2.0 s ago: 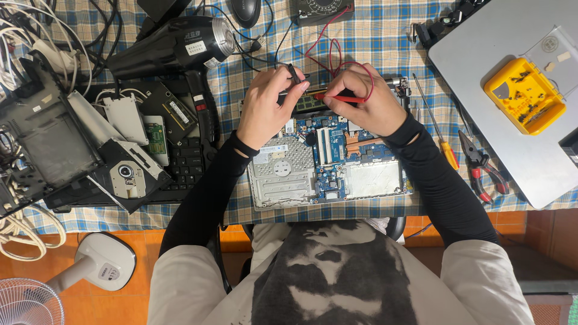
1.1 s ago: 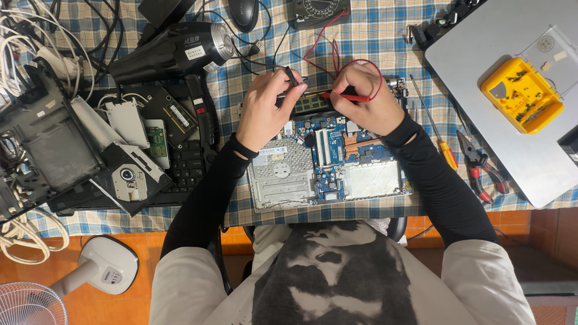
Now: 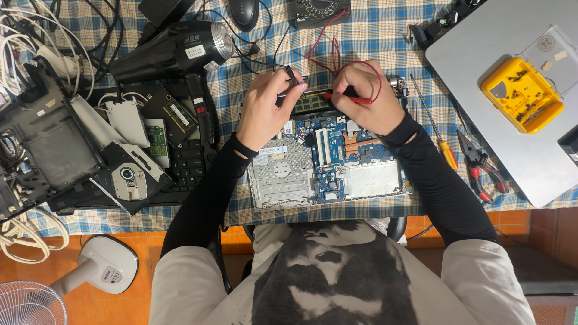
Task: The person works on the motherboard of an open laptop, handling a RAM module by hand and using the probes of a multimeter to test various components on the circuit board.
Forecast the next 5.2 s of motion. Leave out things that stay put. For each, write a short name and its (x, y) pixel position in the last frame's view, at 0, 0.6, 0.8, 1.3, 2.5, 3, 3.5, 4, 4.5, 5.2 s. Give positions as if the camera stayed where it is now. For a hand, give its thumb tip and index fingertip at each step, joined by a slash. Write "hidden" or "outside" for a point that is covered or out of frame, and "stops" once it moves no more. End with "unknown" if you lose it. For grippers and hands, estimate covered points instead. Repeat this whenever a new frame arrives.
red multimeter probe: (350, 99) (341, 103) (341, 104) (343, 103) (342, 97) (351, 92) (350, 87) (351, 77) stops
black multimeter probe: (292, 76) (291, 75) (290, 74) (289, 70) (294, 69) (308, 83) (329, 73) (327, 65) stops
left hand: (304, 87)/(297, 82) (304, 87)/(297, 82) (304, 86)/(296, 81) (299, 82)/(294, 78) (306, 80)/(297, 75) (310, 91)/(303, 79) (328, 147)/(324, 126) outside outside (335, 264)/(331, 230)
right hand: (336, 99)/(344, 96) (329, 108)/(332, 102) (328, 108)/(331, 102) (329, 107)/(335, 101) (329, 101)/(335, 95) (328, 96)/(327, 84) (328, 91)/(329, 84) (326, 79)/(330, 78) (324, 78)/(328, 75) (326, 79)/(320, 69)

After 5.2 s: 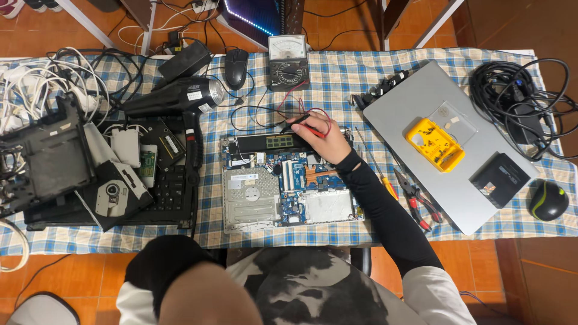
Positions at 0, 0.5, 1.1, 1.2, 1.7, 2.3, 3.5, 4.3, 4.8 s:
red multimeter probe: (312, 130) (308, 133) (322, 123) (325, 120) (326, 107) (323, 102) (330, 114) (321, 200) (311, 200)
black multimeter probe: (296, 121) (293, 123) (253, 108) (256, 108) (271, 110) (273, 120) (254, 104) (289, 145) (293, 153)
left hand: (289, 215)/(286, 181) (291, 134)/(288, 117) (260, 114)/(259, 106) (261, 116)/(260, 104) (261, 126)/(263, 116) (277, 146)/(272, 135) (262, 122)/(265, 112) (296, 156)/(288, 155) (299, 163)/(288, 159)
right hand: (295, 130)/(291, 124) (292, 134)/(293, 129) (307, 126)/(303, 119) (312, 123)/(307, 122) (320, 113)/(312, 115) (319, 111)/(310, 106) (324, 116)/(320, 113) (317, 196)/(315, 189) (306, 199)/(305, 191)

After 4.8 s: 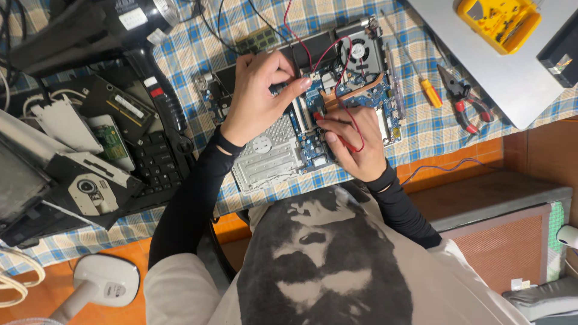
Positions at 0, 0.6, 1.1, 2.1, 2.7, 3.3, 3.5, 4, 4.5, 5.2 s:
red multimeter probe: (336, 135) (333, 140) (340, 150) (332, 146) (337, 151) (331, 146) (331, 146) (330, 144) (332, 145) (337, 147)
black multimeter probe: (296, 68) (294, 62) (293, 58) (304, 59) (297, 53) (302, 55) (307, 58) (300, 55) (307, 60) (307, 60)
left hand: (309, 83)/(290, 79) (309, 82)/(290, 79) (306, 73)/(288, 71) (314, 79)/(297, 74) (308, 73)/(290, 68) (311, 75)/(296, 68) (314, 79)/(298, 72) (310, 75)/(294, 69) (315, 80)/(299, 74) (316, 81)/(298, 75)
right hand: (328, 134)/(325, 124) (324, 139)/(317, 128) (330, 148)/(328, 145) (322, 145)/(317, 138) (325, 150)/(326, 146) (321, 148)/(320, 140) stops

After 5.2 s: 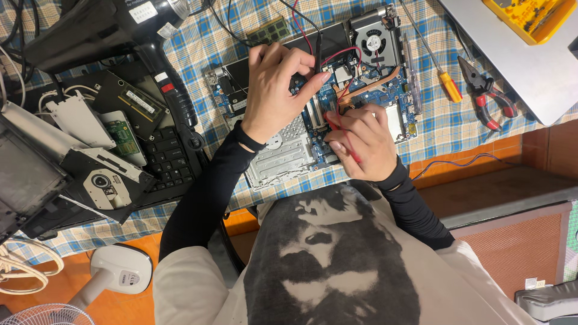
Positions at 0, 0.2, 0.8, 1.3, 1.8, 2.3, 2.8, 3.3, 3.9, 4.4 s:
black multimeter probe: (318, 53) (318, 52) (310, 48) (316, 54) (309, 48) (317, 53) (314, 51) (317, 53) (309, 46) (317, 52)
right hand: (332, 144)/(330, 137) (331, 143)/(331, 135) (338, 148)/(340, 144) (329, 142)/(328, 134) (337, 149)/(338, 144) (328, 141)/(324, 131) (329, 143)/(326, 133) (328, 143)/(325, 133) (336, 150)/(340, 146) (328, 143)/(329, 134)

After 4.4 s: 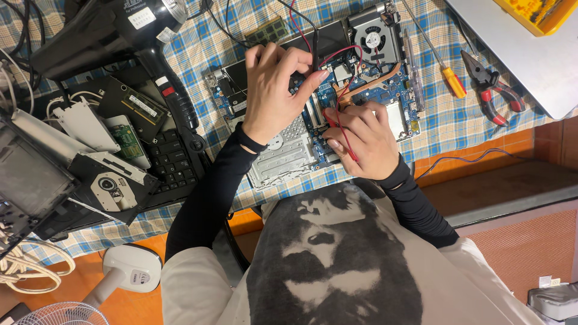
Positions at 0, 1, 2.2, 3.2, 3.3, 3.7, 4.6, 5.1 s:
right hand: (329, 143)/(330, 134) (337, 148)/(340, 142) (330, 143)/(331, 134) stops

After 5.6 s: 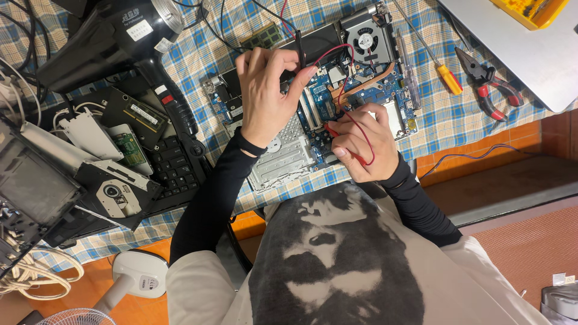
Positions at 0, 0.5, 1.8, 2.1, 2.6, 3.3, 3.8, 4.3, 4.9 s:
red multimeter probe: (346, 145) (341, 141) (341, 140) (341, 141) (342, 140) (342, 140) (343, 138) (351, 137) (356, 138)
black multimeter probe: (300, 50) (309, 53) (310, 55) (310, 55) (309, 53) (312, 58) stops
left hand: (313, 69)/(295, 66) (320, 74)/(302, 69) (321, 76)/(304, 70) (322, 77)/(304, 71) (320, 75)/(302, 69) (322, 76)/(306, 67) (322, 76)/(306, 70) stops
right hand: (332, 149)/(338, 145) (328, 145)/(332, 138) (328, 144)/(332, 137) (327, 144)/(330, 136) (328, 144)/(331, 137) (328, 143)/(332, 136) (328, 142)/(329, 135) (335, 143)/(337, 132) (347, 145)/(345, 140)

